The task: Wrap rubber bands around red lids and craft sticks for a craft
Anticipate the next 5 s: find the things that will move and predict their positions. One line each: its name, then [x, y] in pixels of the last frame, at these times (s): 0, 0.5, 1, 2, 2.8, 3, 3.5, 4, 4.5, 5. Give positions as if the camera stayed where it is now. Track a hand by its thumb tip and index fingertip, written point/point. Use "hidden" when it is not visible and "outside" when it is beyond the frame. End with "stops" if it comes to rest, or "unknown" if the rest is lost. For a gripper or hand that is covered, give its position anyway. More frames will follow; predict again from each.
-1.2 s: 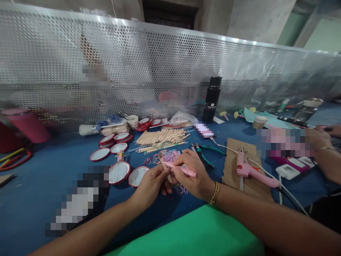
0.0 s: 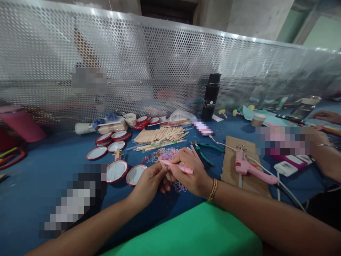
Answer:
pink marker pen: [177, 166] [178, 167] [180, 164] [177, 167] [178, 165] [182, 161] [181, 165] stops
right hand: [172, 165]/[172, 169] [173, 164]/[173, 169] [175, 161]/[176, 166] [171, 165]/[172, 170] [173, 162]/[174, 167] [175, 159]/[173, 161] [175, 163]/[172, 168] stops

